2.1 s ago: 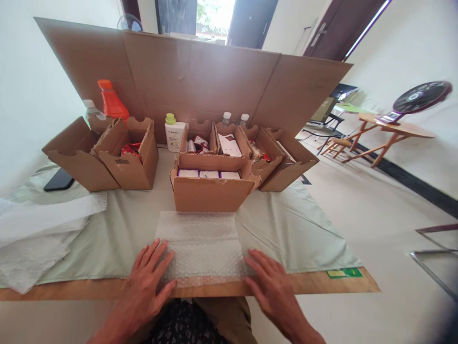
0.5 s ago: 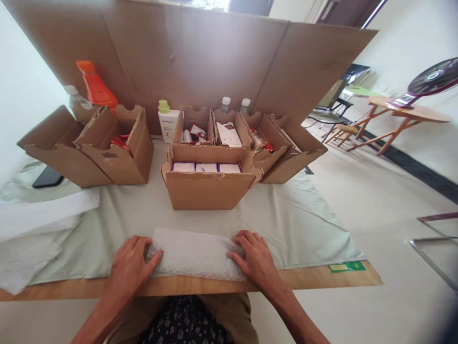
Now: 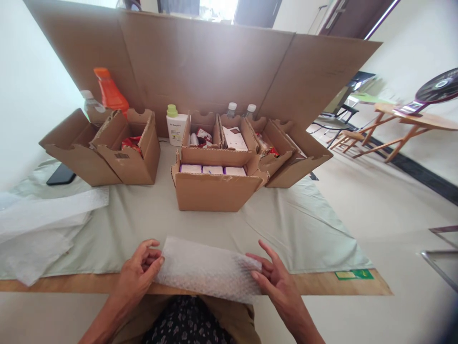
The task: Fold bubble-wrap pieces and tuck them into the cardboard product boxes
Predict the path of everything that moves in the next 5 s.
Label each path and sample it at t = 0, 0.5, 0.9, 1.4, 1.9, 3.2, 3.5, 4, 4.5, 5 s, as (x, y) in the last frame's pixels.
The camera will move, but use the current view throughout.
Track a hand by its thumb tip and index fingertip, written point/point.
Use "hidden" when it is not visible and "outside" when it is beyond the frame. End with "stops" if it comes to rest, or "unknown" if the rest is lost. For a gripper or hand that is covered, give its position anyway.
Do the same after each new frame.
wide bubble-wrap sheet: (209, 269) (219, 266) (226, 154) (221, 172) (214, 175) (171, 129) stops
cardboard box of white and purple cartons: (216, 183) (216, 183) (216, 183) (216, 183) (216, 183) (169, 214) (148, 201) (159, 183) (171, 147) (169, 140)
left hand: (161, 255)/(160, 246) (159, 257)/(172, 259) (189, 149)/(192, 151) (194, 162)/(187, 168) (197, 163)/(190, 171) unknown
right hand: (256, 267)/(256, 241) (271, 280)/(255, 273) (271, 145)/(255, 144) (252, 163)/(242, 170) (252, 167)/(242, 171) (218, 207)/(219, 184) (180, 158)/(179, 151) (184, 173)/(181, 162) (189, 190)/(183, 186) (145, 169)/(139, 152)

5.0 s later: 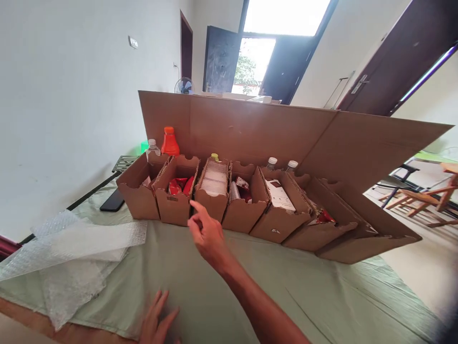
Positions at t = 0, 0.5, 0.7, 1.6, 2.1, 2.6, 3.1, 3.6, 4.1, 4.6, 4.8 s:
cardboard box of red snack bags: (177, 190) (173, 213) (206, 260) (252, 241) stops
long bubble-wrap strip: (79, 244) (79, 244) (79, 244) (79, 244) (93, 238) (150, 283) (176, 285) (176, 274) (176, 276) (175, 282) (174, 279)
left hand: (171, 322)/(176, 309) (164, 328)/(146, 295) (156, 326)/(138, 294) (202, 280)/(198, 246) (186, 340)/(198, 321) (130, 290)/(135, 284) (174, 264)/(166, 246) outside/(161, 320) (152, 326)/(156, 299) (154, 326)/(158, 307) (151, 323)/(156, 304)
right hand: (191, 221)/(188, 202) (184, 231)/(180, 235) (264, 274)/(256, 274) (279, 297)/(275, 296) (151, 249)/(141, 250) (215, 335)/(194, 329) outside outside/(170, 321) outside (191, 331)/(182, 319) (181, 341)/(171, 330)

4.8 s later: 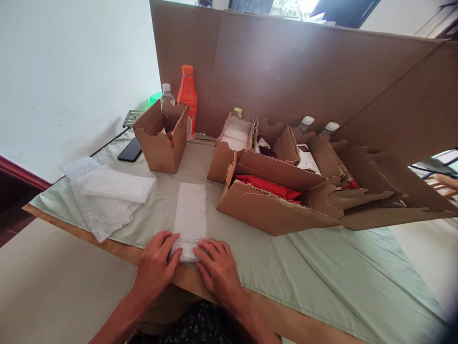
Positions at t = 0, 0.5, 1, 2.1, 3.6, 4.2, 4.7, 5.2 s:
cardboard box of red snack bags: (275, 195) (275, 195) (275, 195) (275, 195) (275, 195) (280, 194) (283, 186) (178, 201)
long bubble-wrap strip: (190, 225) (189, 224) (191, 228) (258, 288) (246, 190) (209, 187) stops
left hand: (177, 248)/(180, 237) (177, 240)/(181, 233) (179, 237)/(182, 230) (234, 264)/(238, 231) (239, 212)/(248, 190) (254, 211)/(241, 187) (242, 220)/(226, 185) unknown
right hand: (201, 263)/(193, 255) (197, 257)/(191, 245) (198, 252)/(194, 240) (259, 291)/(258, 283) (262, 194)/(247, 189) (330, 225)/(316, 218) (365, 231)/(336, 214) (220, 172)/(216, 159)

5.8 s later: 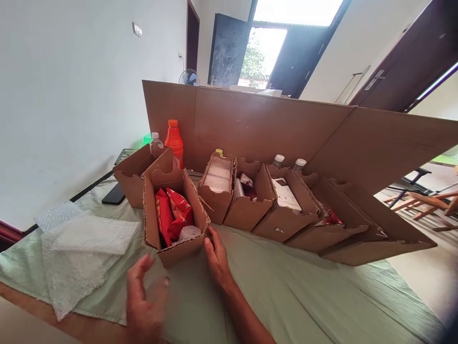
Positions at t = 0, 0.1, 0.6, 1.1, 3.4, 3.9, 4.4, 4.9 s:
cardboard box of red snack bags: (174, 214) (173, 213) (176, 215) (184, 183) stops
cardboard box of flat red packets: (139, 175) (139, 175) (139, 175) (139, 175) (270, 248) (282, 257) stops
folded bubble-wrap piece: (97, 236) (97, 236) (97, 236) (97, 236) (97, 236) (101, 236) (182, 281) (205, 320)
left hand: (164, 272)/(147, 252) (163, 267)/(141, 246) (160, 247)/(153, 233) (169, 200)/(168, 198) (204, 252)/(205, 236) (115, 257)/(117, 248) (191, 324)/(195, 315) (191, 323)/(195, 312)
right hand: (205, 238)/(203, 225) (203, 240)/(199, 225) (186, 253)/(190, 230) (192, 245)/(189, 230) (278, 278)/(282, 261) unknown

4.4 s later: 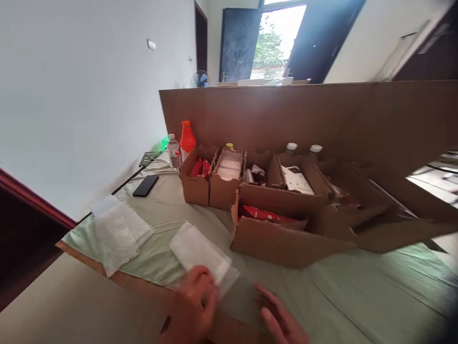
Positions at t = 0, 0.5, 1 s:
folded bubble-wrap piece: (200, 254) (221, 284) (219, 278)
left hand: (209, 284)/(212, 279) (208, 282)/(212, 276) (246, 251)/(238, 228)

